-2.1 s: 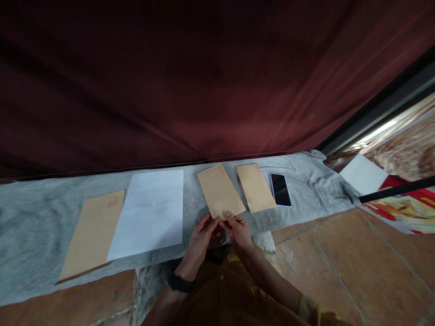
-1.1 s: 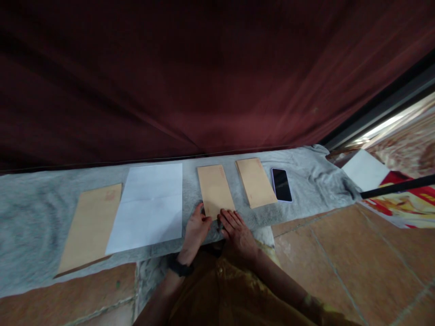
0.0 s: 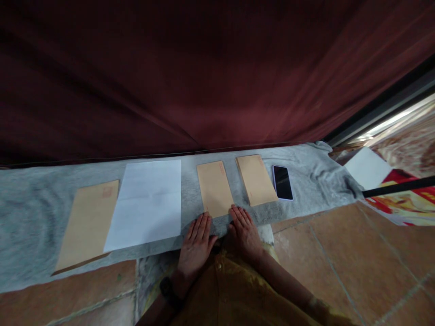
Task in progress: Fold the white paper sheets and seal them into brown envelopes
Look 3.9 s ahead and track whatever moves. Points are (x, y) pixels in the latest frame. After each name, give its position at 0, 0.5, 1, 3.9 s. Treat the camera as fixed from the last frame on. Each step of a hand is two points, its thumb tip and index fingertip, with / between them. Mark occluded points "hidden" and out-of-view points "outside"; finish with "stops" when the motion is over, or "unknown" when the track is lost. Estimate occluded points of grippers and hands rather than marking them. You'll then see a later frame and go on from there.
left hand: (214, 236)/(212, 218) (214, 235)/(212, 218) (213, 234)/(212, 217) (214, 215)/(210, 214)
right hand: (232, 226)/(229, 210) (236, 223)/(233, 209) (233, 208)/(233, 207) (227, 210)/(226, 204)

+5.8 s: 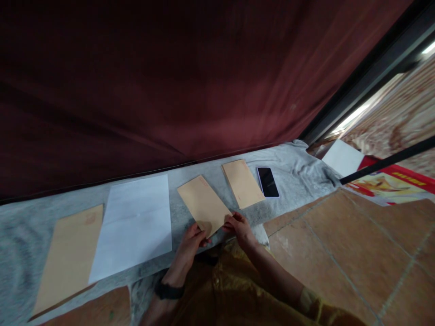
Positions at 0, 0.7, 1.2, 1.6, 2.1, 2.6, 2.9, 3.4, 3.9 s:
brown envelope: (204, 204) (212, 198) (208, 200) (206, 197) (206, 198) (207, 198) (216, 187) (244, 182) (243, 182)
left hand: (211, 230)/(208, 225) (213, 224)/(208, 216) (203, 225)/(198, 214) (210, 232)/(216, 218) (213, 237)/(222, 222) (206, 238)/(212, 222) (208, 221)/(204, 210) (239, 208)/(234, 199) (242, 213)/(239, 203)
right hand: (226, 216)/(228, 218) (232, 215)/(234, 217) (227, 217)/(230, 213) (226, 217)/(230, 214) (228, 217)/(230, 216) (230, 217)/(230, 214) (238, 205)/(239, 204) (263, 195)/(264, 195) (263, 196)/(261, 193)

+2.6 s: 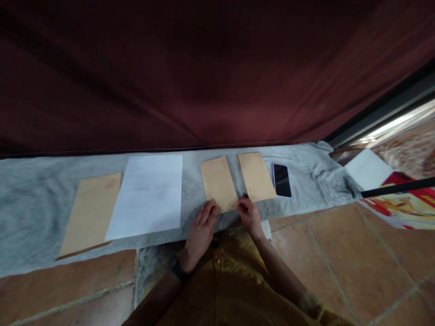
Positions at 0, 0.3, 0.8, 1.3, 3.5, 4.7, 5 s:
brown envelope: (219, 184) (230, 174) (257, 175) stops
brown envelope: (91, 214) (91, 214) (91, 214) (91, 214) outside (172, 200) (183, 198)
left hand: (213, 222)/(219, 208) (217, 206)/(214, 195) (249, 200)/(245, 191) (250, 206)/(248, 195) outside (159, 201)/(170, 190) (178, 196)/(182, 188)
right hand: (239, 206)/(238, 204) (251, 197)/(251, 196) (277, 191)/(276, 191) (275, 192)/(273, 190) (181, 211)/(179, 207) (212, 201)/(206, 201) unknown

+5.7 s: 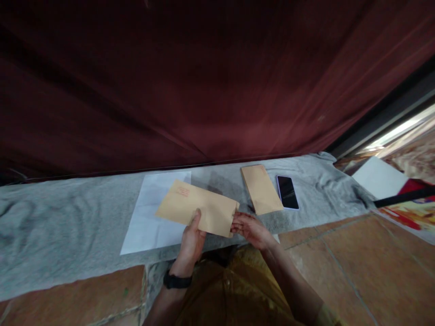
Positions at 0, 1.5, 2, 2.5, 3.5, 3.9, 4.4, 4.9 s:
brown envelope: (198, 208) hidden (98, 233) stops
white paper sheet: (155, 206) (155, 206) (155, 206) (159, 211) (199, 213) (196, 187) (197, 169) (206, 204)
right hand: (233, 217)/(231, 219) (202, 223)/(202, 223) (184, 217)/(186, 221) (186, 217)/(191, 221) (225, 203)/(230, 210) (229, 180)/(232, 187) (236, 184)/(237, 190) (235, 213)/(237, 220)

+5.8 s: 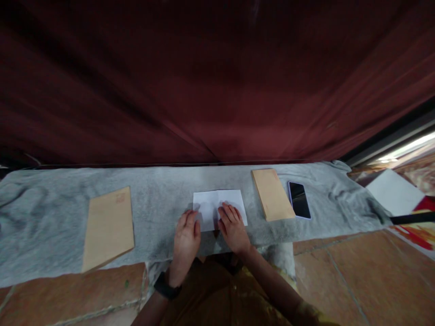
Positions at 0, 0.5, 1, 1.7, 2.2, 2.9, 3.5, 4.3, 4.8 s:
white paper sheet: (217, 207) (219, 208) (219, 208) (220, 209) (218, 210) (217, 210) (219, 211) (210, 188) (214, 220)
left hand: (199, 222)/(200, 213) (221, 216)/(220, 203) (218, 218)/(219, 204) (218, 213)/(216, 198) (209, 215)/(202, 201) (200, 225)/(194, 211) (196, 225)/(192, 211) (203, 210)/(203, 205) (201, 231)/(206, 222)
right hand: (222, 222)/(218, 210) (228, 220)/(225, 208) (220, 208)/(217, 198) (226, 206)/(225, 194) (226, 205)/(226, 194) (223, 198)/(220, 191) (219, 192)/(217, 194) (236, 195)/(235, 196) (240, 221)/(235, 218)

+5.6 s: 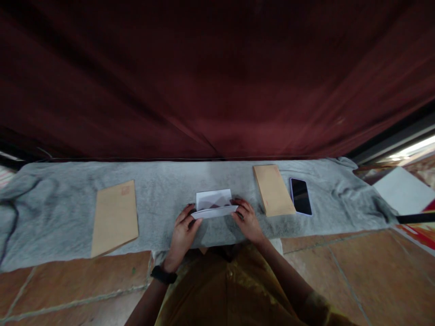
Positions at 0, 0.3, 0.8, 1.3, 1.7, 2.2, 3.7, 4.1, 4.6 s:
left hand: (199, 219)/(200, 219) (200, 214)/(199, 218) (200, 212)/(196, 213) (213, 214)/(212, 200) (214, 215)/(211, 201) (209, 214)/(205, 199) (217, 233)/(215, 215) (210, 234)/(209, 217) (205, 210)/(202, 196)
right hand: (233, 213)/(231, 212) (234, 210)/(233, 211) (235, 209)/(234, 208) (234, 210)/(230, 201) (225, 211)/(222, 200) (216, 212)/(216, 199) (228, 212)/(229, 198) (216, 223)/(214, 210) (223, 223)/(221, 210)

